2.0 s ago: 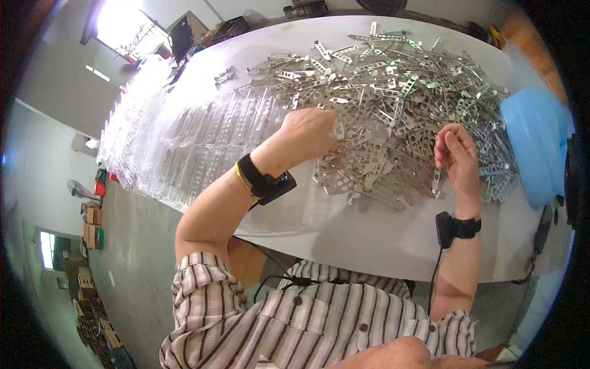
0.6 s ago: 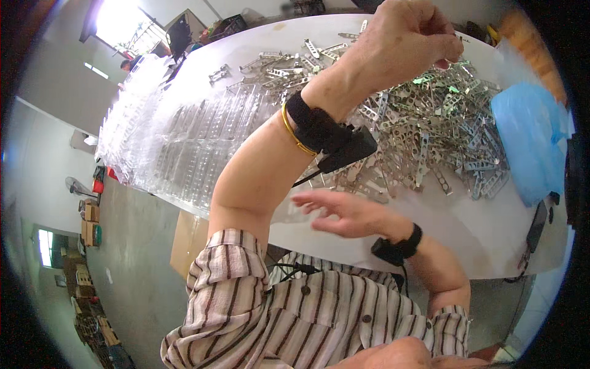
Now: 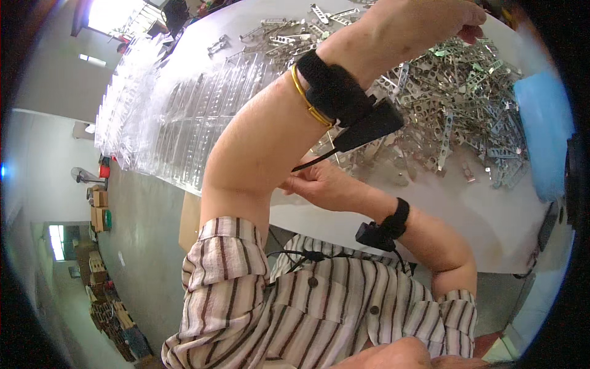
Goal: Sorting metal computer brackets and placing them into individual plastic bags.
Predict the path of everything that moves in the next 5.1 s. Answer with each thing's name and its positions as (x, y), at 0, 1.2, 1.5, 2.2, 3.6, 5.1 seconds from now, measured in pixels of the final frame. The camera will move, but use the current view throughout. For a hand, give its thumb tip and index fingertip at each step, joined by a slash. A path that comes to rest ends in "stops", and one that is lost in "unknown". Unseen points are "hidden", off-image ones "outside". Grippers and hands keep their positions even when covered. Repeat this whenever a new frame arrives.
perforated metal bracket: hidden (388, 48) (395, 41) (426, 82) (451, 117) (407, 80)
left hand: (481, 9)/(477, 20) (371, 38)/(374, 42) (384, 31)/(385, 36) (394, 79)/(396, 78) (417, 118)/(422, 123) (355, 50)/(359, 61)
right hand: (278, 177)/(272, 179) (349, 196)/(347, 201) (295, 238)/(291, 237) (456, 104)/(436, 116) (453, 119)/(445, 106) (416, 81)/(421, 82)

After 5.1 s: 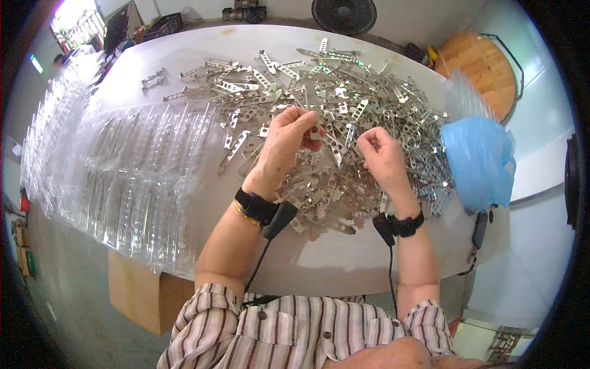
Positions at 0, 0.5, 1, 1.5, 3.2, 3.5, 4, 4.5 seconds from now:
perforated metal bracket: (351, 138) (354, 131) (368, 136) (386, 138) (382, 160) (380, 162) (384, 159) (385, 158)
perforated metal bracket: (315, 132) (322, 141) (338, 139) (339, 149) (345, 139) (343, 144) stops
left hand: (313, 112)/(314, 122) (323, 123)/(323, 133) (329, 127)/(327, 135) (340, 131)/(343, 138) (346, 142)/(345, 151) (347, 148)/(344, 157) stops
right hand: (361, 140)/(364, 141) (347, 132)/(361, 134) (380, 128)/(391, 123) (396, 137)/(402, 126) (385, 160)/(385, 164) (383, 163)/(383, 165) (385, 164)/(387, 163) (387, 163)/(388, 161)

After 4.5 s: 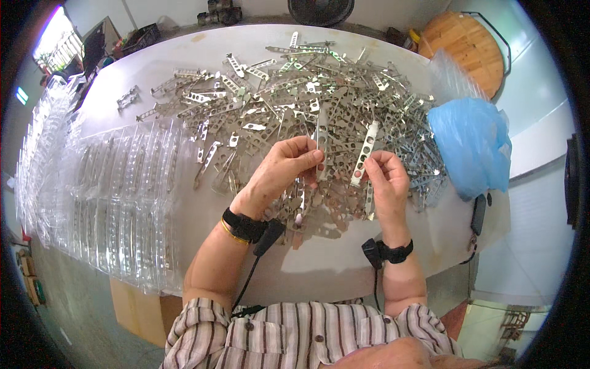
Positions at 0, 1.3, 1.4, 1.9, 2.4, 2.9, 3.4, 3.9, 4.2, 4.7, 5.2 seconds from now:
perforated metal bracket: (365, 154) (351, 165) (354, 165) (372, 162) (370, 163) (358, 173) (355, 176) (353, 177) (353, 177) (358, 173) (349, 176)
perforated metal bracket: (321, 146) (341, 183) (346, 183) (336, 161) (338, 165) (341, 169) stops
left hand: (322, 151)/(320, 161) (346, 181)/(342, 185) (344, 179)/(341, 183) (339, 169)/(334, 139) (339, 175)/(332, 121) (340, 175)/(341, 164) (342, 179)/(343, 174) (342, 178)/(340, 178) (341, 179)/(339, 179) (340, 175)/(339, 176) (344, 179)/(344, 179)
right hand: (368, 160)/(369, 157) (351, 173)/(351, 172) (354, 171)/(353, 171) (376, 165)/(374, 167) (373, 167)/(371, 171) (359, 173)/(360, 176) (355, 176)/(357, 178) (353, 176)/(355, 179) (353, 176)/(355, 179) (357, 173)/(359, 176) (354, 171)/(351, 173)

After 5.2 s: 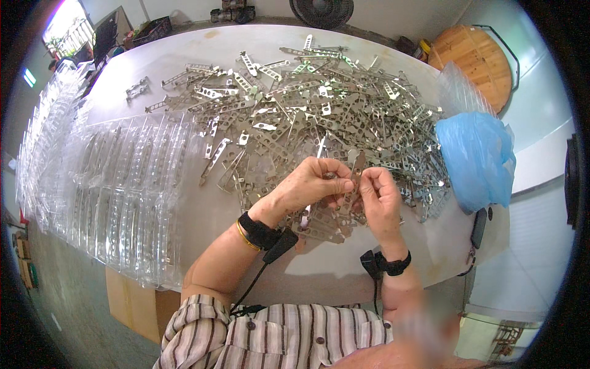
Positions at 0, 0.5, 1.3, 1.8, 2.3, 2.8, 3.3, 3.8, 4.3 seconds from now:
left hand: (351, 184)/(351, 185) (349, 182)/(349, 183) (349, 179)/(351, 173) (349, 182)/(352, 179) (350, 182)/(352, 179) (350, 182)/(352, 180) (347, 178)/(345, 180) (351, 182)/(349, 187) (350, 178)/(343, 174)
right hand: (362, 177)/(359, 179) (363, 179)/(364, 182) (368, 179)/(370, 183) stops

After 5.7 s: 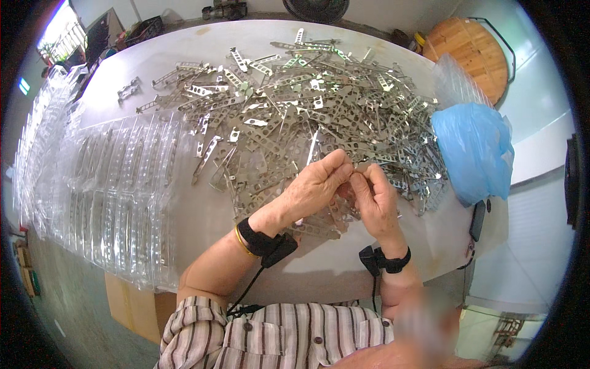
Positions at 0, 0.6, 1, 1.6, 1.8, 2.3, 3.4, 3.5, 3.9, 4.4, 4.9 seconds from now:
perforated metal bracket: (352, 175) (361, 171) (372, 167) (371, 168) (363, 171) (358, 173) (348, 177) (348, 176) (350, 174) (353, 162) (349, 161)
perforated metal bracket: (348, 177) (359, 169) (370, 163) (368, 166) (360, 169) (356, 174) (348, 177) (348, 176) (350, 174) (353, 162) (349, 161)
small clear plastic bag: hidden hidden hidden hidden hidden hidden hidden (482, 146) (497, 156) (391, 141) (362, 156)
left hand: (352, 166)/(349, 179) (353, 178)/(351, 158) (352, 178)/(349, 149) (346, 171)/(346, 166) (344, 174)/(345, 166) (349, 187)/(354, 172) (343, 185)/(338, 181) (342, 184)/(338, 181) (344, 181)/(340, 186) (351, 167)/(357, 175) (345, 164)/(353, 167)
right hand: (354, 175)/(356, 180) (382, 168)/(381, 162) (402, 167)/(401, 159) (382, 171)/(385, 162) (376, 171)/(379, 165) (354, 178)/(359, 172) (467, 154)/(469, 150) (474, 153)/(476, 150) (506, 163)/(503, 161) (429, 177)/(424, 173) (367, 202)/(368, 197)

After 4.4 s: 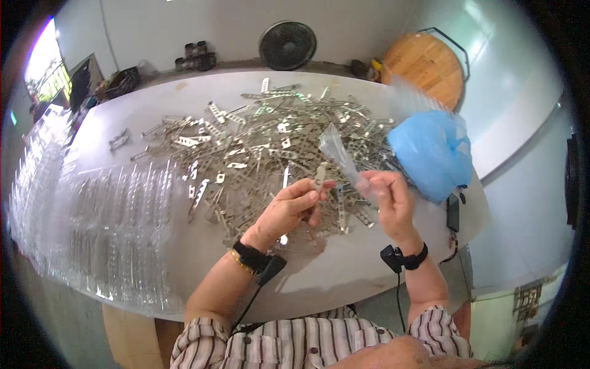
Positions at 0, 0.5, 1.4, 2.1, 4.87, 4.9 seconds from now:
perforated metal bracket: (318, 184) (315, 185) (322, 196) (313, 189) (299, 181) (300, 182)
perforated metal bracket: (318, 184) (315, 185) (322, 196) (313, 189) (299, 181) (300, 182)
small clear plastic bag: (345, 161) (326, 179) (331, 192) (354, 179) (339, 186) (339, 186)
left hand: (317, 189)/(323, 195) (312, 187)/(319, 189) (318, 202)/(320, 206) (313, 193)/(320, 194) (299, 184)/(306, 185) (299, 184)/(307, 185)
right hand: (381, 182)/(377, 180) (337, 216)/(337, 211) (347, 173)/(344, 176) (395, 166)/(390, 162) (373, 169)/(369, 172) (373, 169)/(369, 172)

